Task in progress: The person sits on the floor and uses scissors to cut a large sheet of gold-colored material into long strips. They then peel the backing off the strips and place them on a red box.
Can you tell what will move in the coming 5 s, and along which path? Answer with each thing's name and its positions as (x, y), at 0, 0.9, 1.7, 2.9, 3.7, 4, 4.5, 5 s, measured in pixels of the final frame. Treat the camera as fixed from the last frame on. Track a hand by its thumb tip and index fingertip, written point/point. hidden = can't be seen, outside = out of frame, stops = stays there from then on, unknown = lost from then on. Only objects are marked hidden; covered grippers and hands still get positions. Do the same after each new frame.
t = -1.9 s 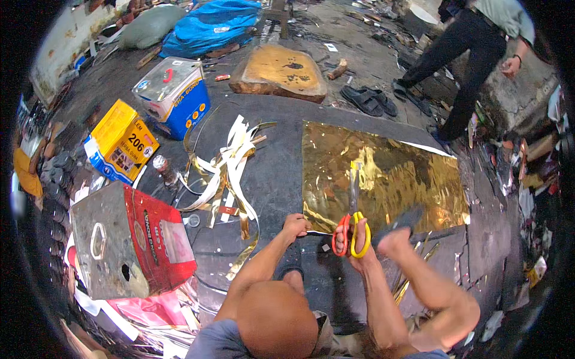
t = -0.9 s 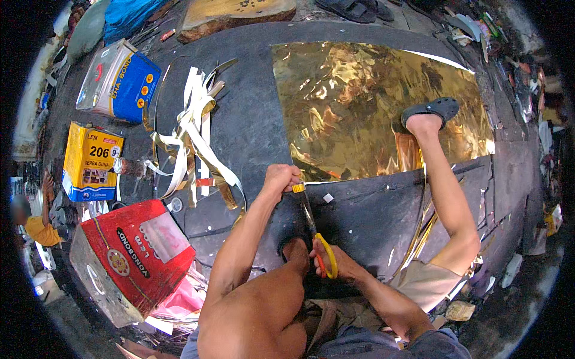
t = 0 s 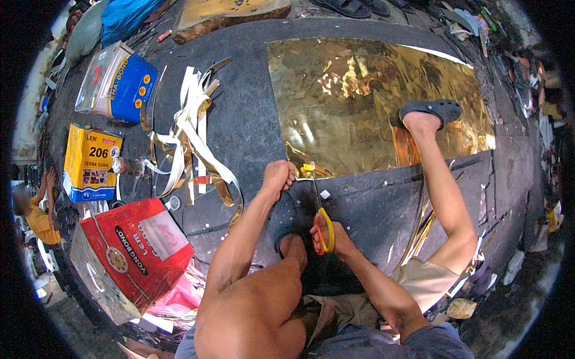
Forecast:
red and yellow scissors: (320, 212) (315, 220) (313, 213) (309, 201) (306, 190) (307, 189) (301, 166) (292, 125)
left hand: (292, 167)/(293, 170) (295, 165)/(294, 170) (299, 177)/(293, 185) (301, 177)/(304, 181) (300, 177)/(304, 180) (301, 177)/(305, 179) (299, 174)/(306, 176) (299, 175)/(303, 180)
right hand: (319, 213)/(313, 233) (311, 224)/(311, 242) (309, 221)/(310, 234) (305, 204)/(309, 227) (303, 192)/(308, 213) (301, 193)/(308, 216) (295, 170)/(299, 192) (287, 123)/(293, 149)

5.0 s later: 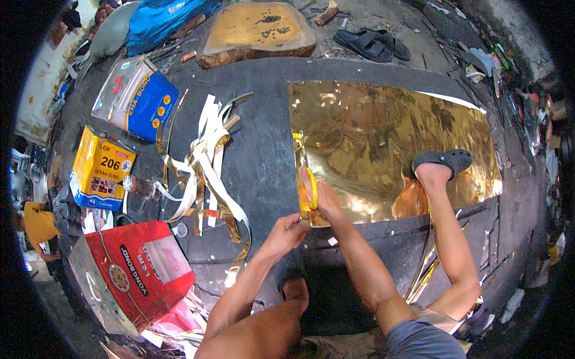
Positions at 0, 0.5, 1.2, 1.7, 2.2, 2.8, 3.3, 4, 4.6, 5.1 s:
red and yellow scissors: (307, 171) (298, 106) (300, 93) (339, 221) (324, 270) (327, 254) (326, 252) (323, 222) (316, 164) (307, 99)
left hand: (310, 222)/(313, 227) (307, 232)/(313, 228) (281, 239)/(281, 248) (313, 214)/(303, 209) (311, 209)/(311, 211) (318, 218)/(312, 226) (316, 220)/(314, 228) (317, 219)/(321, 221) (320, 220)/(320, 229) (317, 228)/(320, 232)
right hand: (303, 170)/(306, 193) (294, 102)/(299, 133) (295, 88)/(296, 115) (346, 221)/(332, 241) (324, 272)/(319, 290) (321, 259)/(323, 274) (323, 256)/(322, 274) (319, 226)/(320, 248) (312, 164)/(312, 184) (302, 93)/(309, 124)

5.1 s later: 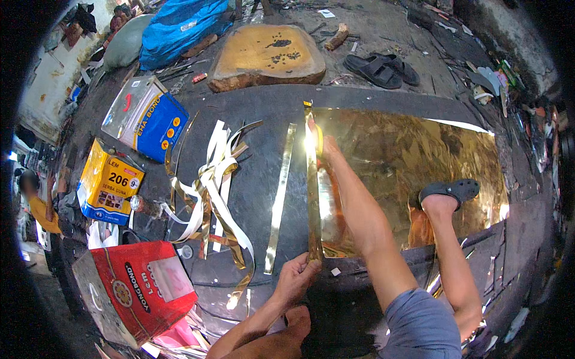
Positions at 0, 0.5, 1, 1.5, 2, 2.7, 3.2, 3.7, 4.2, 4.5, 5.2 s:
red and yellow scissors: (315, 129) (316, 124) (347, 213) (337, 302) (338, 284) (337, 280) (334, 239) (329, 174) (323, 129) (326, 122) (363, 266)
gold foil strip: (313, 187) (297, 203) (284, 197) stops
gold foil strip: hidden hidden hidden hidden hidden hidden hidden hidden (323, 186) (315, 187) (294, 198)
left hand: (320, 261)/(323, 264) (295, 261)/(298, 269) (324, 246)/(312, 241) (324, 240)/(325, 240) (326, 238)/(324, 246) (330, 248)/(329, 256) (332, 247)/(335, 255) (332, 252)/(332, 260) (328, 260)/(330, 265) (311, 261)/(311, 273) (330, 244)/(326, 240)
right hand: (311, 123)/(317, 154) (309, 115)/(313, 141) (349, 207)/(339, 231) (339, 302)/(330, 321) (338, 287)/(333, 304) (332, 283)/(332, 301) (332, 241)/(329, 249) (327, 169)/(323, 200) (320, 118)/(323, 146) (320, 110)/(319, 140) (373, 263)/(354, 284)

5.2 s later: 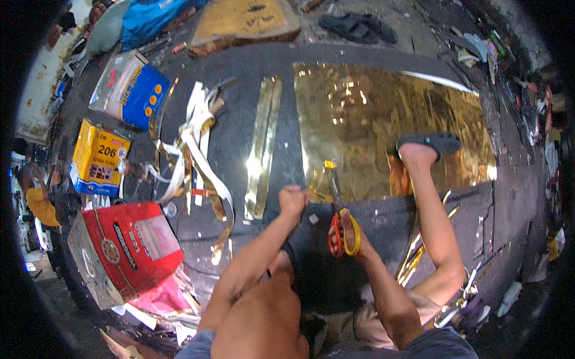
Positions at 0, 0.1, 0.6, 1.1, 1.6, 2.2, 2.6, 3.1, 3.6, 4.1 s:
red and yellow scissors: (340, 211) (338, 238) (325, 237) (322, 225) (324, 226) (316, 163) (307, 102) (313, 77) (311, 76) (309, 73)
left hand: (309, 193)/(304, 189) (307, 193)/(306, 188) (307, 188)/(308, 190) (311, 196)/(306, 203) (313, 196)/(308, 205) (315, 194)/(314, 204) (312, 199)/(311, 208) (318, 211)/(319, 212) (302, 203)/(301, 210) (291, 206)/(292, 212)
right hand: (348, 208)/(332, 232) (346, 236)/(330, 258) (327, 236)/(320, 260) (318, 228)/(317, 248) (319, 226)/(319, 249) (313, 158)/(313, 178) (304, 93)/(304, 122) (309, 71)/(307, 97) (301, 63)/(301, 88) (303, 63)/(304, 87)

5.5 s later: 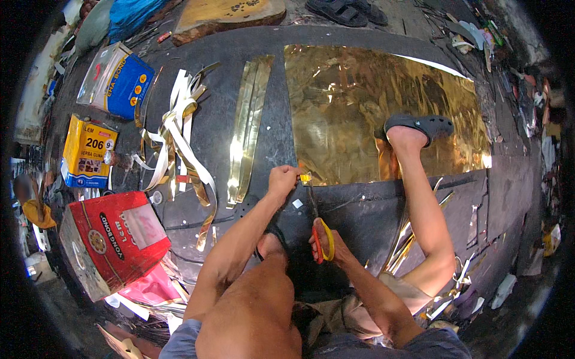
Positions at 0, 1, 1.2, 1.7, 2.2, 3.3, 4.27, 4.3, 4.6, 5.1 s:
red and yellow scissors: (317, 220) (313, 193) (310, 169) (301, 109) (302, 105) (300, 56) (322, 240) (319, 242) (296, 239) (300, 226)
large gold foil sheet: (386, 112) (385, 112) (387, 108) (387, 108) (387, 108) (387, 108) (377, 122) stops
left hand: (300, 170)/(300, 175) (307, 178)/(305, 188) (307, 176)/(305, 187) (305, 177)/(304, 188) (308, 180)/(305, 191) (275, 191)/(274, 198) (287, 172)/(288, 173) (286, 174)/(286, 175) (285, 174)/(285, 175) (284, 175)/(282, 182)
right hand: (318, 219)/(313, 243) (308, 196)/(309, 220) (301, 174)/(304, 190) (297, 104)/(299, 132) (298, 101)/(301, 131) (296, 47)/(297, 73) (331, 236)/(319, 258) (326, 240)/(315, 262) (298, 240)/(293, 264) (298, 226)/(296, 248)

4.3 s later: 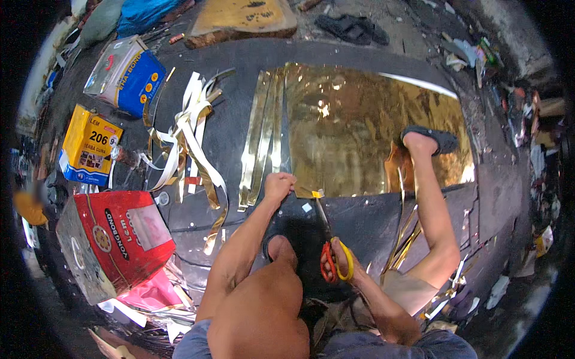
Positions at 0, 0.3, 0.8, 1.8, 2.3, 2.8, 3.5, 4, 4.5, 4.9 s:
red and yellow scissors: (330, 239) (306, 238) (310, 225) (310, 212) (306, 188) (301, 146) (294, 79) (295, 71) (325, 119) (328, 240)
gold foil strip: hidden hidden hidden hidden hidden hidden (294, 125) (287, 129) (263, 143) (263, 143)
left hand: (294, 178)/(294, 179) (294, 177)/(293, 178) (293, 178)/(290, 185) (302, 183)/(299, 193) (301, 183)/(302, 191) (303, 181)/(303, 191) (300, 188)/(298, 200) (285, 195)/(286, 207) (299, 189)/(287, 180) (301, 182)/(302, 181)
right hand: (338, 236)/(326, 259) (309, 238)/(303, 263) (309, 224)/(305, 247) (307, 210)/(308, 236) (299, 193)/(302, 211) (294, 151)/(298, 163) (290, 71)/(293, 98) (287, 61)/(288, 87) (329, 115)/(317, 140) (332, 238)/(321, 261)

